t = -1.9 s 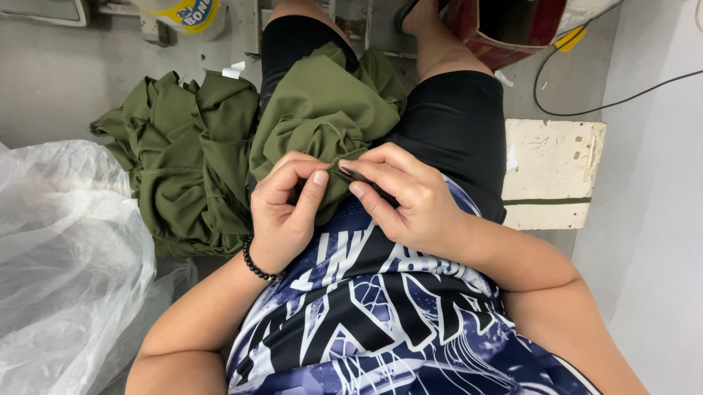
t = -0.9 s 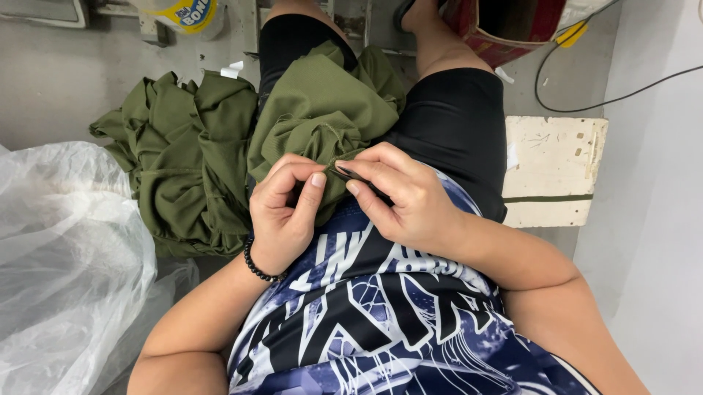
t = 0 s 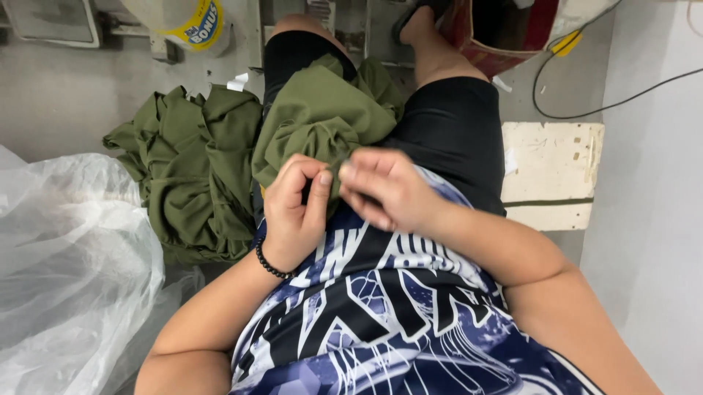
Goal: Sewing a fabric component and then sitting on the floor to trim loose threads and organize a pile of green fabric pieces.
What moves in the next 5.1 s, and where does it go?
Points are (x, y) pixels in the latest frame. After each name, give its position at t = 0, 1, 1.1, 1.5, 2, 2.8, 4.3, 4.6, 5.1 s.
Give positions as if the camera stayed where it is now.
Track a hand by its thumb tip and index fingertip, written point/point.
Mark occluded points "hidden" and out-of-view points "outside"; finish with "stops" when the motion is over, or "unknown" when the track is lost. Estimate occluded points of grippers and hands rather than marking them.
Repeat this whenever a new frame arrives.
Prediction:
olive green shirt: (323, 123) (317, 128) (316, 128) (329, 130) (331, 119) (338, 140) (306, 107) (326, 99) (323, 102)
black thread snips: (365, 195) (401, 149) (383, 181) (373, 177) (381, 140) (454, 159) (518, 90) (632, 7) (372, 138)
left hand: (325, 169)/(331, 176) (328, 175)/(330, 182) (329, 177)/(330, 184) (343, 187)/(338, 189) (347, 190)/(369, 169) (381, 217)/(393, 187) (335, 202)/(324, 197) (303, 180)/(299, 170) (295, 165)/(307, 166)
right hand: (347, 167)/(355, 197) (377, 154)/(382, 149) (355, 180)/(356, 167) (360, 179)/(358, 185) (377, 170)/(373, 164) (440, 178)/(444, 181) (480, 132)/(477, 121) (580, 44)/(598, 41) (345, 160)/(344, 160)

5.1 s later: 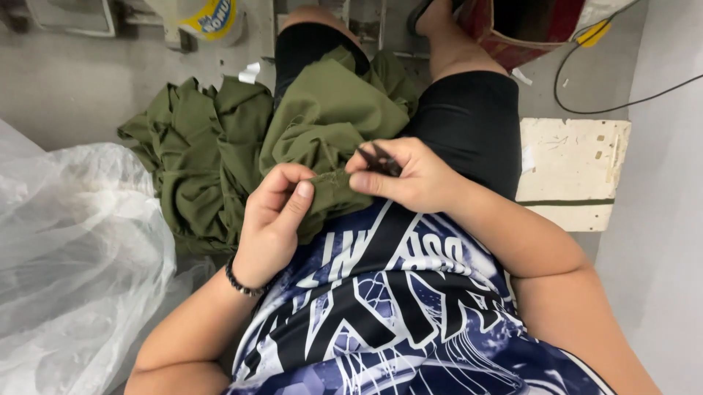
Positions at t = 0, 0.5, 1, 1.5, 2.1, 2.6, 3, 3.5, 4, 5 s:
olive green shirt: (332, 126) (325, 127) (322, 129) (323, 129) (323, 129) (322, 127) (323, 127) (323, 129) (325, 128) (319, 133)
black thread snips: (380, 161) (373, 156) (366, 193) (365, 191) (364, 189) (362, 190) (365, 193) (366, 192) (369, 187) (382, 170)
left hand: (304, 187)/(316, 187) (325, 188)/(330, 180) (327, 190)/(331, 180) (323, 190)/(329, 181) (326, 192)/(330, 183) (324, 190)/(330, 181) (325, 192)/(331, 184) (328, 193)/(332, 184) (331, 193)/(333, 185) (342, 193)/(340, 199)
right hand: (353, 183)/(352, 182) (348, 169)/(344, 175) (355, 192)/(341, 178) (352, 190)/(338, 177) (352, 188)/(337, 179) (352, 191)/(338, 178) (355, 192)/(338, 180) (355, 193)/(339, 181) (357, 186)/(341, 187) (355, 184)/(351, 165)

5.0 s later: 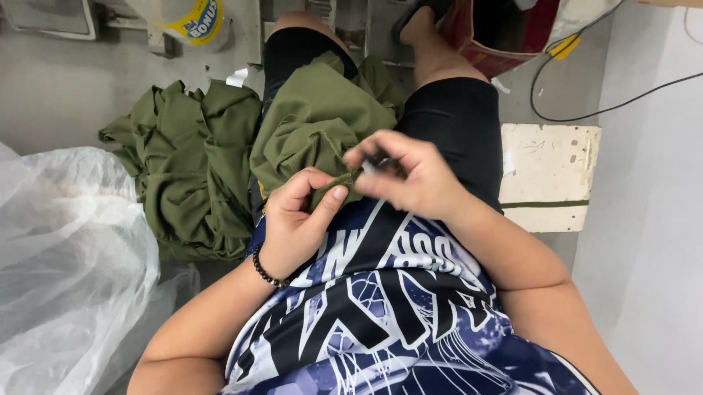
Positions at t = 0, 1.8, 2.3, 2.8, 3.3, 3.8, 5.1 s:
olive green shirt: (321, 126) hidden hidden (378, 124) (293, 127) (333, 123) (328, 106)
black thread snips: (384, 165) hidden hidden (306, 146) (367, 123) (379, 119) (371, 161)

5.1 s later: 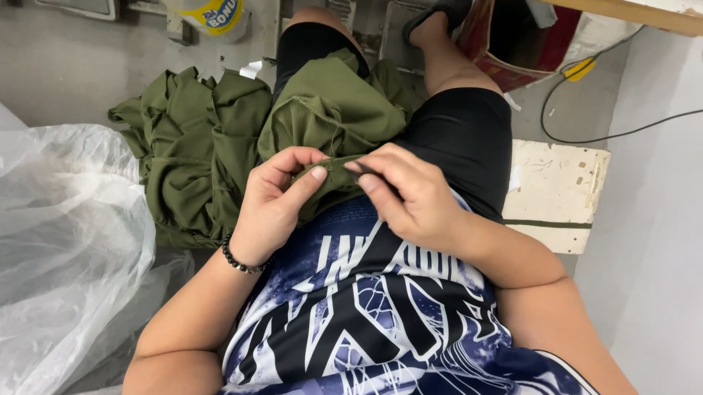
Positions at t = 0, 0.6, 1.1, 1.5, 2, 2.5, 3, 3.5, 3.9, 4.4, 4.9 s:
olive green shirt: (333, 118) (332, 119) (332, 118) (334, 115) (328, 114) (335, 110) (333, 115) (337, 113) (332, 126) (351, 117) (353, 113)
black thread snips: (371, 173) (365, 178) (366, 177) (366, 175) (373, 170) (380, 165) (376, 161) (377, 149) (400, 139) (423, 146) (475, 105)
left hand: (320, 172)/(326, 165) (323, 175)/(328, 167) (323, 176)/(327, 168) (321, 172)/(326, 165) (333, 177)/(331, 178) (336, 175)/(335, 171) (331, 177)/(330, 173) (336, 191)/(356, 167) (361, 189)/(370, 185) (383, 199)/(381, 184) (422, 163)/(419, 149)
right hand: (367, 169)/(351, 162) (354, 174)/(340, 162) (356, 174)/(343, 169) (355, 171)/(345, 170) (390, 109)/(384, 149) (369, 181)/(356, 173) (359, 174)/(356, 175) (359, 155)/(359, 158) (378, 150)/(376, 156) (408, 165)/(402, 164) (451, 125)/(444, 120)

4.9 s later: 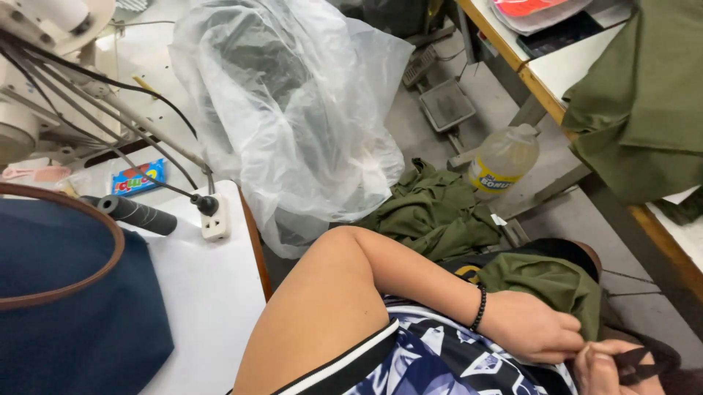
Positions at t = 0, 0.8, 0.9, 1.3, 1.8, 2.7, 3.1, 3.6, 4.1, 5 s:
olive green shirt: (538, 283) (549, 282) (551, 282) (553, 281) (552, 272) (554, 265) (554, 262) stops
black thread snips: (635, 365) (629, 355) (615, 347) (606, 343) (567, 334) (578, 321) (577, 330) (583, 333) (590, 331) (578, 315)
left hand: (562, 357)/(564, 348) (556, 344)/(562, 340) (556, 343)/(558, 343) (547, 337)/(540, 334) (544, 309)/(556, 294) (522, 295)/(520, 305) (520, 318)/(526, 313) (523, 316)/(528, 314) (524, 300)/(527, 306) (525, 299)/(528, 305)
right hand: (600, 359)/(601, 350) (597, 343)/(600, 338) (588, 339)/(587, 337) (587, 334)/(583, 333) (535, 323)/(539, 320) (564, 306)/(553, 309) (560, 304)/(555, 314) (551, 309)/(569, 328) (563, 306)/(573, 323) (609, 329)/(585, 319)

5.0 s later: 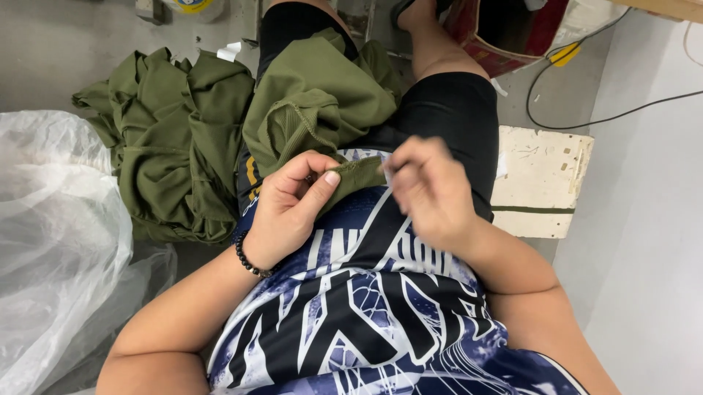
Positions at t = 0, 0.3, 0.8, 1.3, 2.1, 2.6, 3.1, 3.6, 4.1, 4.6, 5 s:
black thread snips: (378, 163) (369, 165) (388, 154) (391, 132) (402, 124) (381, 150) (380, 142) (360, 173) (359, 172) (362, 168) (368, 146)
left hand: (334, 179)/(342, 181) (330, 177)/(342, 178) (329, 190)/(318, 146) (327, 196)/(318, 149) (325, 191)/(306, 145) (336, 188)/(328, 152) (328, 174)/(337, 171) (328, 169)/(333, 165) (327, 168)/(333, 164) (327, 169)/(331, 164) (340, 176)/(340, 170)
right hand: (403, 170)/(385, 164) (366, 168)/(350, 149) (368, 155)/(362, 165) (373, 137)/(367, 147) (382, 129)/(374, 137) (356, 150)/(353, 156) (353, 149)/(349, 136) (357, 176)/(344, 156) (356, 176)/(344, 155) (357, 169)/(342, 156) (364, 148)/(353, 160)

